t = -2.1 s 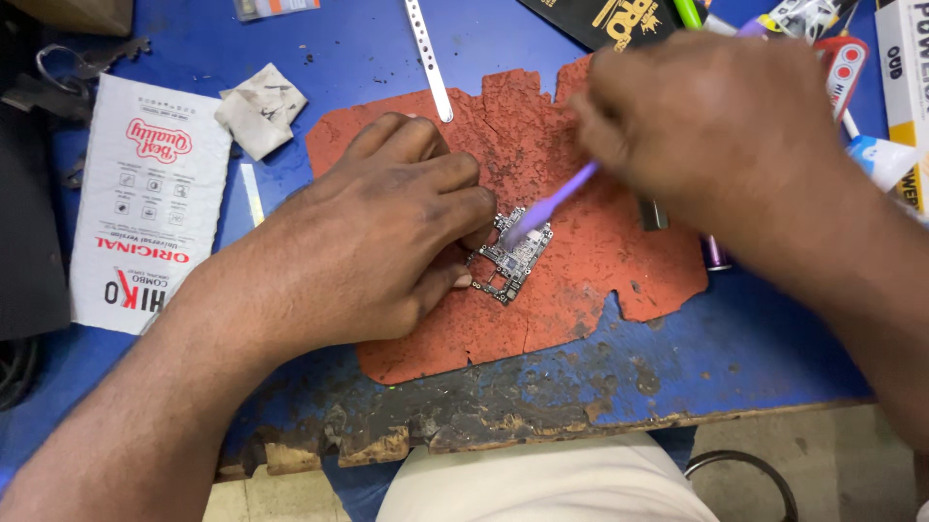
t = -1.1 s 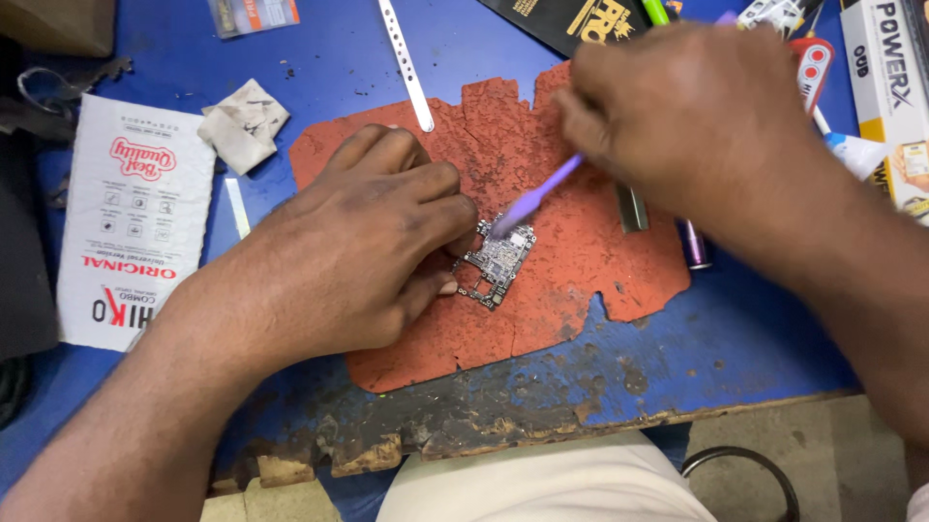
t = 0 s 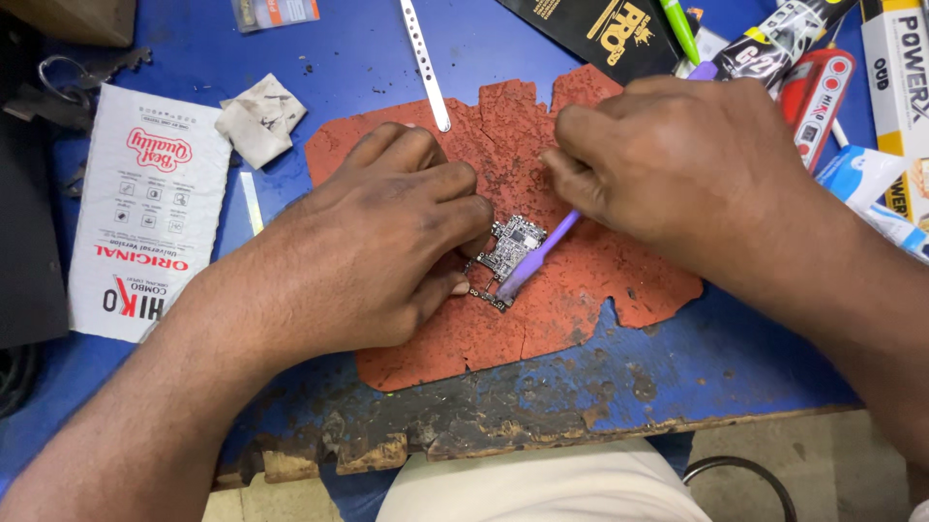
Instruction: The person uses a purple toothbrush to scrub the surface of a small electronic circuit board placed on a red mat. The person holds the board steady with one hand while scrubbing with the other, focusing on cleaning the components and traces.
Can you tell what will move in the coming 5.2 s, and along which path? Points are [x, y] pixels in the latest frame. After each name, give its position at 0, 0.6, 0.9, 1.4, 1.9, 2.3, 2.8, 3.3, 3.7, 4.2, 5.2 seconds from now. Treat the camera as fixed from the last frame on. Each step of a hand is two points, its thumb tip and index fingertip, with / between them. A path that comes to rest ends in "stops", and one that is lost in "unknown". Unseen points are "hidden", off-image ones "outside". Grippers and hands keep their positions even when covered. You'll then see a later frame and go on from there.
purple toothbrush: [565, 226] [583, 203] [596, 182] [564, 233] [590, 193] [598, 182] [563, 238] [597, 172] [576, 197] [587, 169] [590, 164]
right hand: [553, 165]/[597, 151] [571, 141]/[620, 128] [580, 125]/[631, 117] [548, 167]/[595, 155] [573, 127]/[625, 121] [583, 116]/[646, 111] [550, 182]/[596, 168] [579, 109]/[627, 94] [570, 133]/[617, 120] [573, 96]/[624, 94] [579, 91]/[626, 84]

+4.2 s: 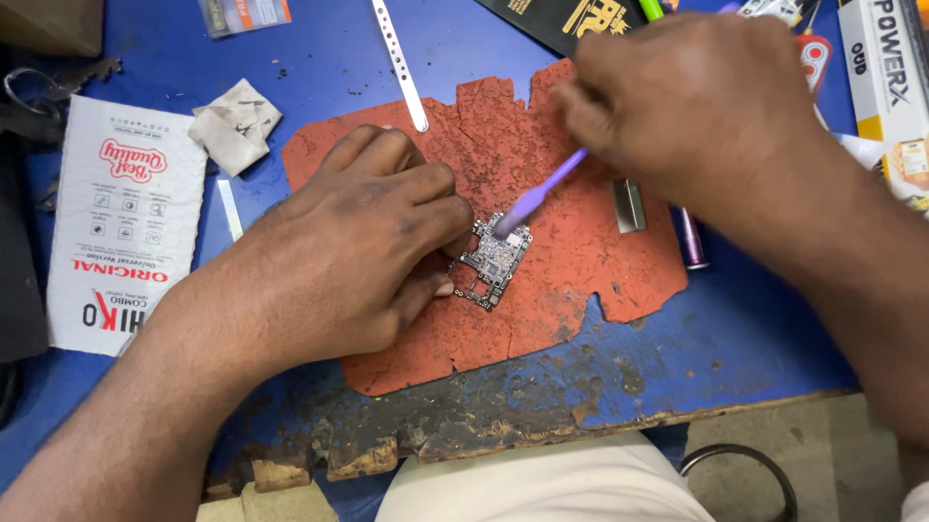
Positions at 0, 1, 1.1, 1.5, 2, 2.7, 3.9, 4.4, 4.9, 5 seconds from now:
purple toothbrush: [569, 164] [572, 159] [549, 194] [544, 205] [571, 160] [561, 172] [577, 178] [566, 198] [549, 227] [577, 182]
right hand: [552, 91]/[603, 88] [557, 86]/[604, 78] [545, 130]/[580, 110] [528, 144]/[577, 134] [554, 92]/[602, 81] [550, 114]/[599, 104] [559, 123]/[611, 110] [549, 138]/[591, 117] [535, 167]/[577, 149] [554, 120]/[597, 110]

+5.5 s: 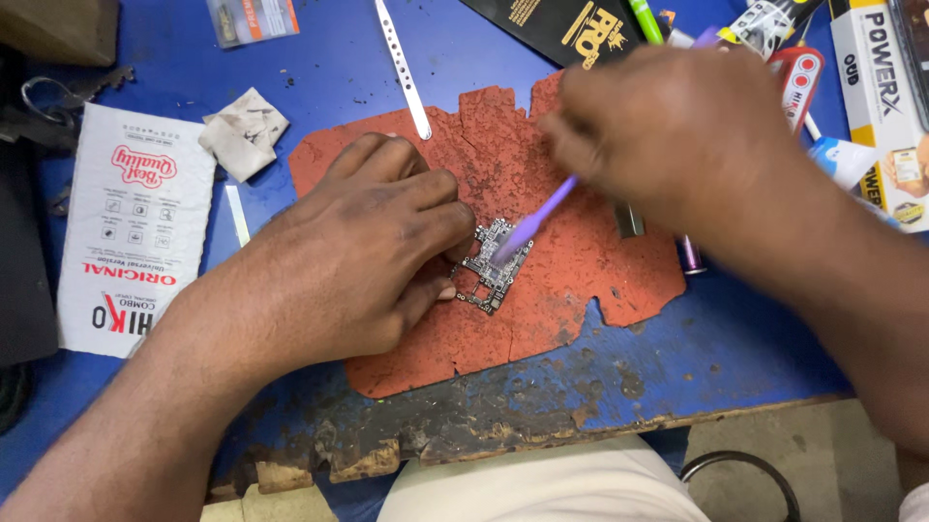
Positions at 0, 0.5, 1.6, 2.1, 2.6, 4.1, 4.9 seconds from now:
purple toothbrush: [560, 193] [555, 189] [537, 213] [545, 199] [522, 231] [570, 177] [549, 229]
right hand: [554, 134]/[600, 125] [545, 128]/[588, 122] [525, 152]/[566, 147] [533, 146]/[573, 131] [515, 175]/[553, 158] [549, 115]/[600, 110] [539, 170]/[587, 158]

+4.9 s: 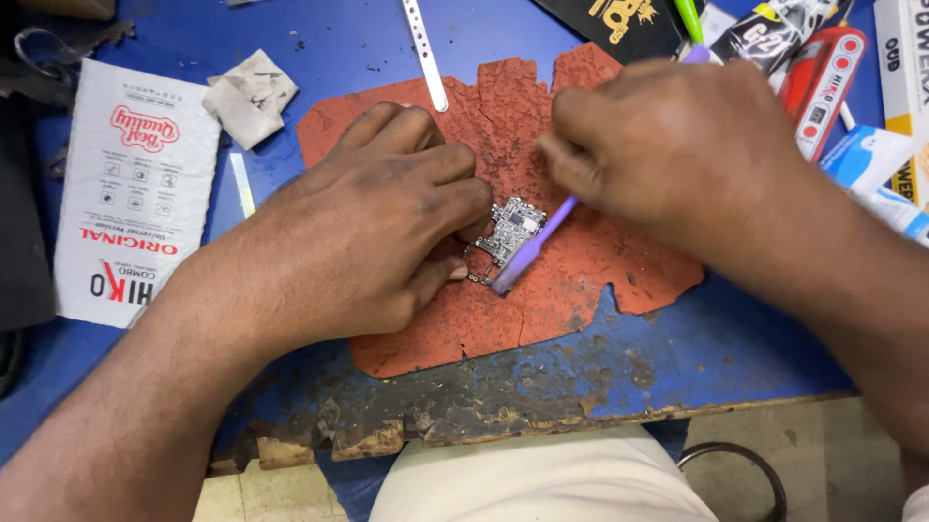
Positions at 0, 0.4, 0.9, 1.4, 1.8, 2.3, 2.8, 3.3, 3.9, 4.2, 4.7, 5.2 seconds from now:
purple toothbrush: [562, 213] [581, 153] [546, 195] [562, 172] [543, 205] [581, 151] [548, 205] [576, 156] [588, 153] [591, 158] [555, 224] [588, 166]
right hand: [554, 152]/[605, 140] [576, 82]/[627, 86] [533, 139]/[576, 124] [552, 112]/[594, 109] [533, 149]/[567, 133] [565, 89]/[618, 88] [535, 145]/[581, 134] [561, 83]/[610, 84] [571, 84]/[625, 83] [569, 89]/[620, 81] [540, 171]/[584, 152] [569, 98]/[611, 94]

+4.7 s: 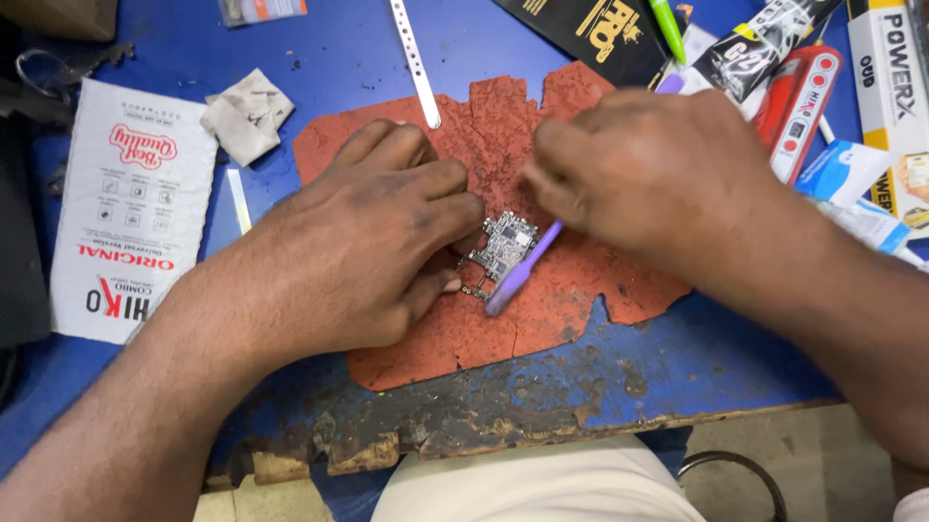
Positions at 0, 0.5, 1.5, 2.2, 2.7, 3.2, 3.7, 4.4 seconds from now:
purple toothbrush: [550, 235] [582, 178] [592, 166] [565, 184] [564, 181] [555, 205] [578, 159] [555, 193]
right hand: [534, 183]/[578, 165] [562, 113]/[602, 108] [574, 111]/[628, 106] [556, 123]/[606, 125] [548, 122]/[588, 116] [546, 141]/[591, 137] [560, 95]/[616, 98] [541, 132]/[596, 127]

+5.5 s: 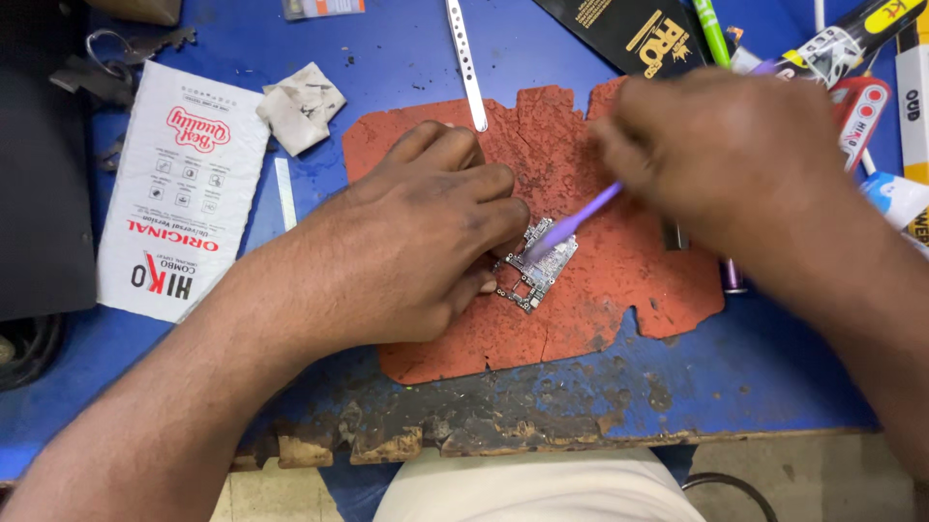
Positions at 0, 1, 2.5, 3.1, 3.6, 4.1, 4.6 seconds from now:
purple toothbrush: [605, 196] [617, 184] [594, 230] [593, 237] [612, 218] [620, 193] [602, 198]
right hand: [599, 139]/[638, 137] [603, 124]/[659, 130] [589, 171]/[637, 169] [585, 178]/[624, 174] [606, 163]/[647, 153] [605, 133]/[657, 132] [590, 142]/[629, 134]

